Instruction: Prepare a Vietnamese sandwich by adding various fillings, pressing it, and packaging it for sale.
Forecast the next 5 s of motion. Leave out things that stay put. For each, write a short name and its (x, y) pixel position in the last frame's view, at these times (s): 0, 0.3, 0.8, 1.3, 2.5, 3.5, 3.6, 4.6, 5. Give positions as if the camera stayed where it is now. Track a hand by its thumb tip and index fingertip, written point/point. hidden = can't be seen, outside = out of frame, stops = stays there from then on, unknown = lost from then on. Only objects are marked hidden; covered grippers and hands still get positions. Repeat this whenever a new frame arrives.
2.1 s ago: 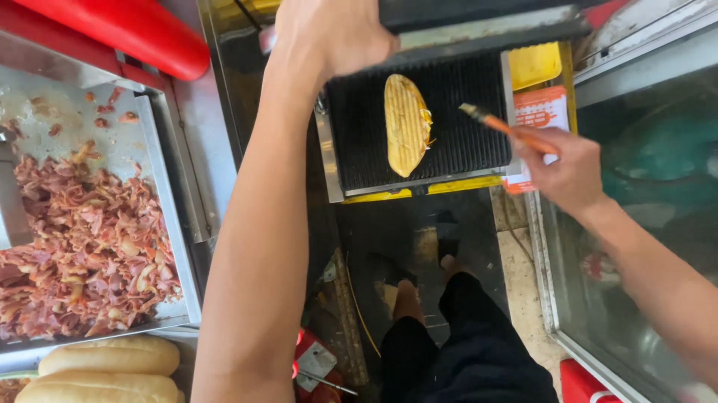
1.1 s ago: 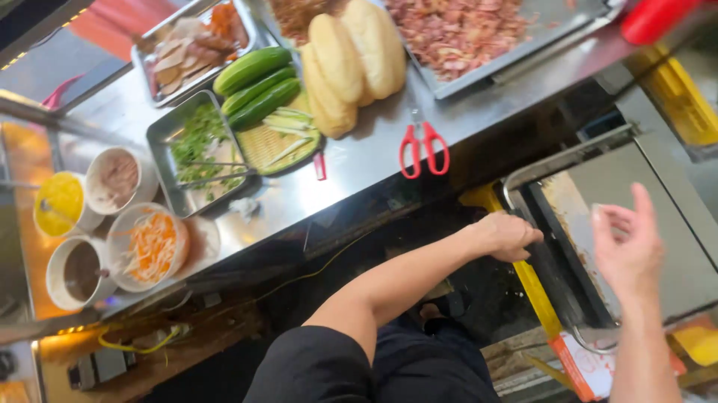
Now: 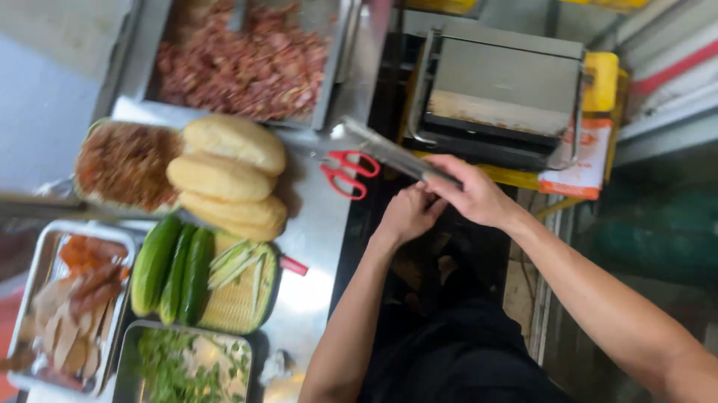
steel sandwich press lid: (504, 90) (549, 108) (599, 103) (592, 104) (568, 66) stops
metal tongs: (393, 153) (556, 226) (554, 198) (561, 211) hidden hidden hidden (237, 113) (237, 113)
clear plastic bag: hidden hidden hidden hidden hidden hidden hidden outside (677, 26)
left hand: (444, 204)/(435, 194) (484, 176)/(489, 155) (561, 112)/(556, 106) (518, 146)/(517, 143) (515, 204)/(522, 186) unknown
right hand: (433, 186)/(423, 166) (583, 256)/(574, 241) (558, 213)/(551, 213) (566, 237)/(561, 230) outside unknown

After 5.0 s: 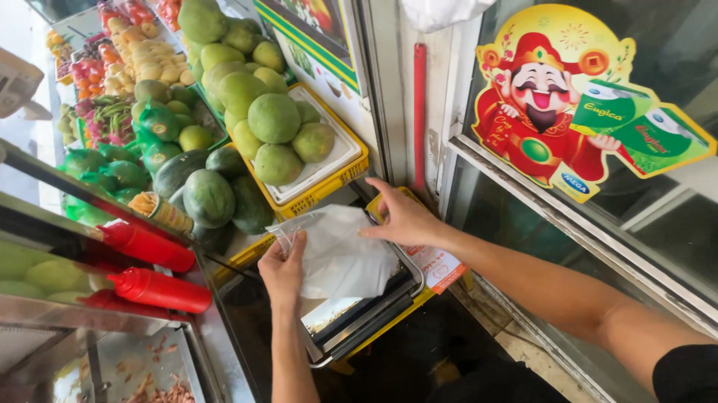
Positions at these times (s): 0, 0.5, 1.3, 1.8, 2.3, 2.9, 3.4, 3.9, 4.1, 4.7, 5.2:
clear plastic bag: (337, 252) (319, 266) (389, 251) (384, 314) outside outside outside stops
white and orange paper sleeve: (438, 266) (438, 266) (438, 266) (438, 266) (438, 266) (438, 266) (438, 266) (513, 301) (532, 296) (546, 296) outside
left hand: (302, 235)/(303, 233) (240, 275)/(248, 262) (336, 275)/(349, 262) (362, 335)/(365, 327) outside outside outside outside outside/(418, 365) (567, 343)/(531, 316) outside/(384, 402)
right hand: (358, 232)/(368, 194) (322, 234)/(315, 237) (393, 187)/(390, 191) (374, 335)/(367, 324) outside outside outside (543, 305)/(550, 303) (576, 322)/(587, 315) (557, 301)/(549, 287) (396, 383)/(390, 370)

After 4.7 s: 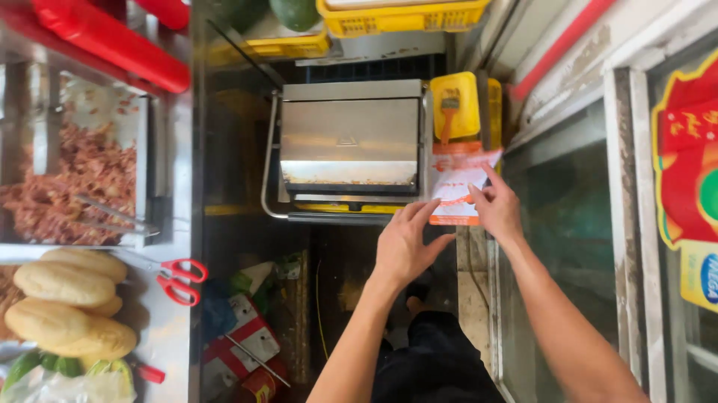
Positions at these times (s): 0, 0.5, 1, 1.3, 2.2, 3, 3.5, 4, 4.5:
toasted baguette sandwich: hidden hidden hidden hidden hidden (343, 106) (366, 178) (331, 176) (203, 164)
steel sandwich press lid: (349, 142) (349, 142) (349, 142) (349, 142) (309, 79) (358, 50) (328, 63) (318, 94) (256, 112)
metal tongs: (118, 218) (118, 218) (58, 200) (74, 172) (339, 189) (339, 120) (370, 204) (336, 209) (188, 186)
white and orange paper sleeve: (462, 187) (298, 211) (203, 238) (224, 221) (292, 164) (301, 78) (290, 139) (293, 189) (129, 122)
left hand: (448, 232)/(435, 196) (240, 219)/(248, 206) (170, 266)/(177, 265) (199, 237)/(199, 234) (274, 159)/(260, 154) (274, 71)/(271, 63) (272, 136)/(261, 129) (278, 188)/(273, 186) (85, 140)/(94, 135)
right hand: (471, 188)/(476, 173) (268, 196)/(267, 182) (96, 212)/(95, 199) (103, 180)/(108, 161) (355, 212)/(352, 211) (351, 146)/(355, 144) (396, 243)/(399, 230) (385, 250)/(384, 231) (293, 199)/(287, 180)

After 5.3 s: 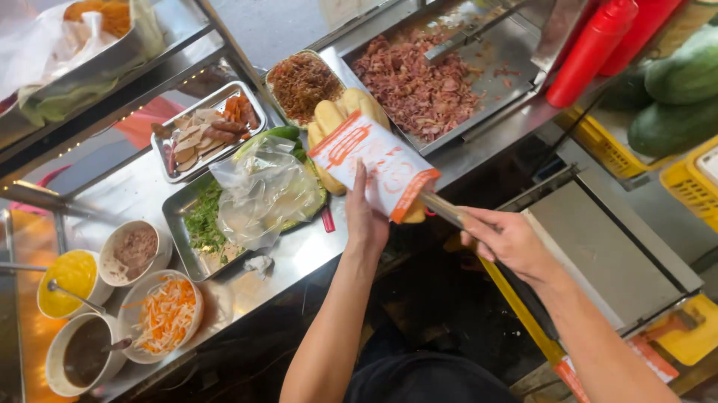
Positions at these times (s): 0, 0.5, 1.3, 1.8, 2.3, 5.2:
toasted baguette sandwich: (411, 209) (341, 161) (366, 202) hidden hidden hidden
metal tongs: (449, 210) (442, 80) (474, 130) stops
clear plastic bag: (264, 193) (264, 193) (258, 113) (297, 111) (284, 119) hidden
white and orange paper sleeve: (372, 166) (306, 125) (319, 179) (296, 99) (269, 119) hidden
left hand: (358, 167)/(364, 158) (304, 132)/(307, 125) (226, 141)/(216, 139) (256, 146)/(261, 142) (262, 125)/(268, 118) (351, 153)/(340, 159)
right hand: (471, 226)/(459, 209) (445, 99)/(455, 88) (340, 173)/(331, 180) (300, 114)/(295, 123) (263, 126)/(256, 142) outside

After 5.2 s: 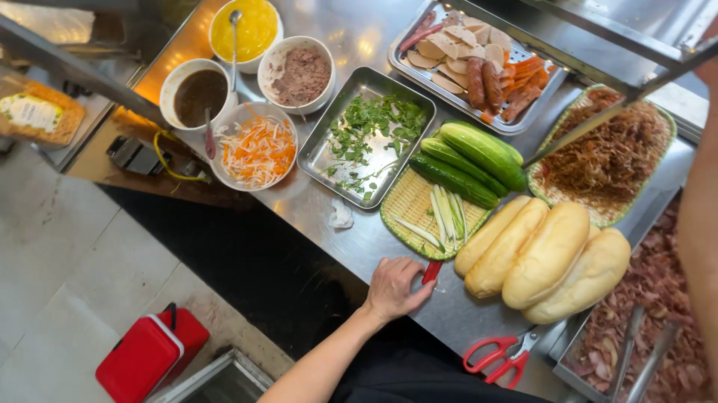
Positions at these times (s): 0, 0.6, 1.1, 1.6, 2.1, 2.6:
left hand: (434, 286)/(422, 276) (383, 330)/(381, 329) outside outside outside outside
right hand: (704, 32)/(707, 23) outside outside outside outside outside

